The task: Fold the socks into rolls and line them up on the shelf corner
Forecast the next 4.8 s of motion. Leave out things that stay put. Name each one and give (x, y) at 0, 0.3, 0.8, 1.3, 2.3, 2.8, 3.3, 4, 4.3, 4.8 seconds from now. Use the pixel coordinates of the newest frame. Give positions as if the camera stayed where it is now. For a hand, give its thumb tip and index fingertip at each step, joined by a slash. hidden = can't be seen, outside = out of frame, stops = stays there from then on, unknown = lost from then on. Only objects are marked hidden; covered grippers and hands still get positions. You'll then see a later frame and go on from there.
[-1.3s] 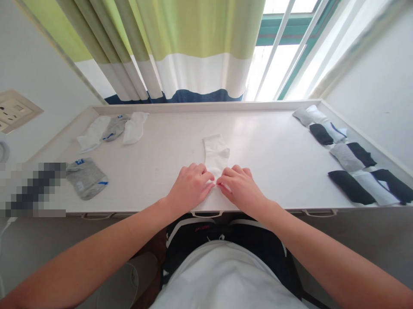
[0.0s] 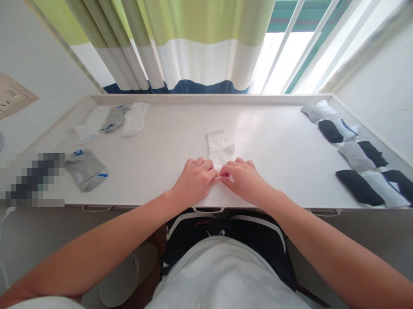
left hand: (216, 177)/(213, 179) (215, 176)/(212, 180) (215, 175)/(213, 177) (216, 174)/(213, 174) (212, 175)/(215, 168) (212, 170)/(211, 171) (208, 165)/(203, 165) (201, 171)/(205, 169) (204, 172)/(203, 145) (213, 168)/(213, 170)
right hand: (220, 177)/(222, 181) (224, 178)/(225, 182) (223, 174)/(223, 179) (223, 173)/(225, 180) (223, 171)/(223, 176) (224, 173)/(223, 172) (223, 171)/(222, 173) stops

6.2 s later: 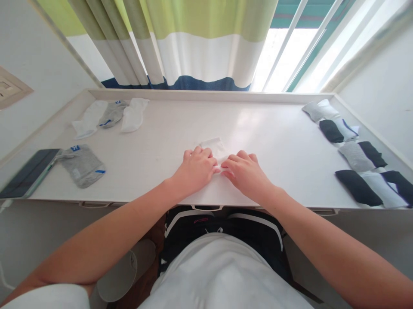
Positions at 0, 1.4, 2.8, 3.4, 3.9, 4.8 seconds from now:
white sock pair: (217, 156) (215, 160) (208, 162) stops
left hand: (216, 169)/(212, 172) (211, 169)/(209, 170) (208, 170)/(205, 159) (205, 167)/(203, 168) (204, 169)/(205, 164) (203, 166)/(203, 162)
right hand: (225, 171)/(224, 174) (222, 173)/(220, 168) (215, 165)/(215, 167) (217, 168)/(214, 163) (214, 164)/(216, 168) (215, 163)/(216, 166)

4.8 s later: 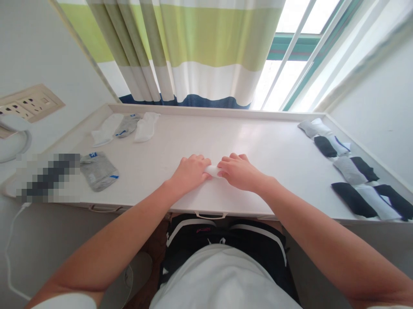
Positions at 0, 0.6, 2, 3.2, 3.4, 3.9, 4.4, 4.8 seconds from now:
white sock pair: (213, 171) (215, 172) (290, 145) (328, 165) stops
left hand: (209, 175)/(208, 171) (214, 175)/(214, 171) (296, 137)/(288, 136) (333, 158)/(328, 152) (334, 157)/(329, 151) (337, 155)/(329, 150) (313, 150)/(302, 147) (238, 137)/(229, 140)
right hand: (220, 172)/(221, 175) (214, 177)/(215, 172) (315, 147)/(303, 146) (338, 167)/(341, 163) (338, 166)/(342, 167) (339, 167)/(345, 167) outside/(403, 165) (294, 167)/(290, 172)

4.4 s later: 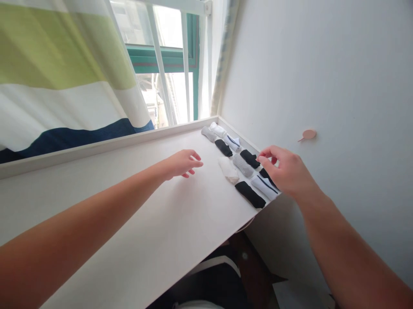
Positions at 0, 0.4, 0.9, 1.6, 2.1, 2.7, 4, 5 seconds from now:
white sock: outside outside outside outside (12, 238) (105, 252) (115, 250) (121, 279)
left hand: (205, 167)/(200, 163) (100, 199)/(103, 199) outside outside (6, 199)/(27, 183) (100, 204)/(110, 189) (99, 235)/(119, 209) outside
right hand: (261, 159)/(258, 162) (179, 211)/(179, 217) outside outside (33, 267)/outside outside outside outside

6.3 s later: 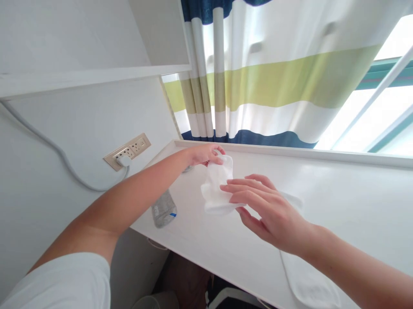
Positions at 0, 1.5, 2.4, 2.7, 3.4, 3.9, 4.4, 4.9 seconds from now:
white sock: (217, 185) hidden hidden hidden hidden hidden outside (341, 257)
left hand: (225, 165)/(224, 156) (317, 161)/(309, 153) (328, 262)/(379, 307) outside (354, 205)/(299, 155) (371, 221)/(331, 210) (313, 208)/(293, 205) (284, 198)/(278, 199)
right hand: (242, 206)/(229, 207) outside outside (406, 152)/(385, 162) unknown

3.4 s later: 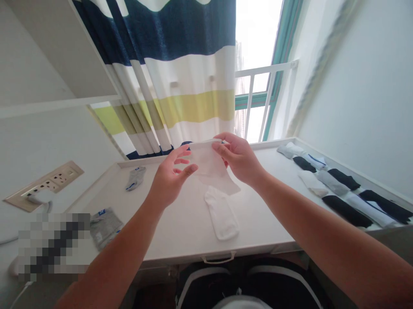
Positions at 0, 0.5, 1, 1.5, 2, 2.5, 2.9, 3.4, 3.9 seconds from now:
white sock: (210, 166) (216, 185) (225, 209) (221, 210) stops
left hand: (198, 163)/(189, 149) (216, 171)/(212, 174) (217, 180)/(210, 183) (212, 183)/(209, 184) (210, 181)/(208, 184) (207, 192)/(202, 199) (207, 194)/(203, 198) (206, 194)/(203, 195) (209, 200)/(210, 203)
right hand: (212, 142)/(213, 147) (220, 165)/(225, 173) (218, 177)/(224, 182) (224, 181)/(226, 185) (224, 181)/(225, 181) (225, 179)/(217, 178) (220, 184)/(222, 187) (219, 189)/(221, 187) (219, 189)/(221, 186)

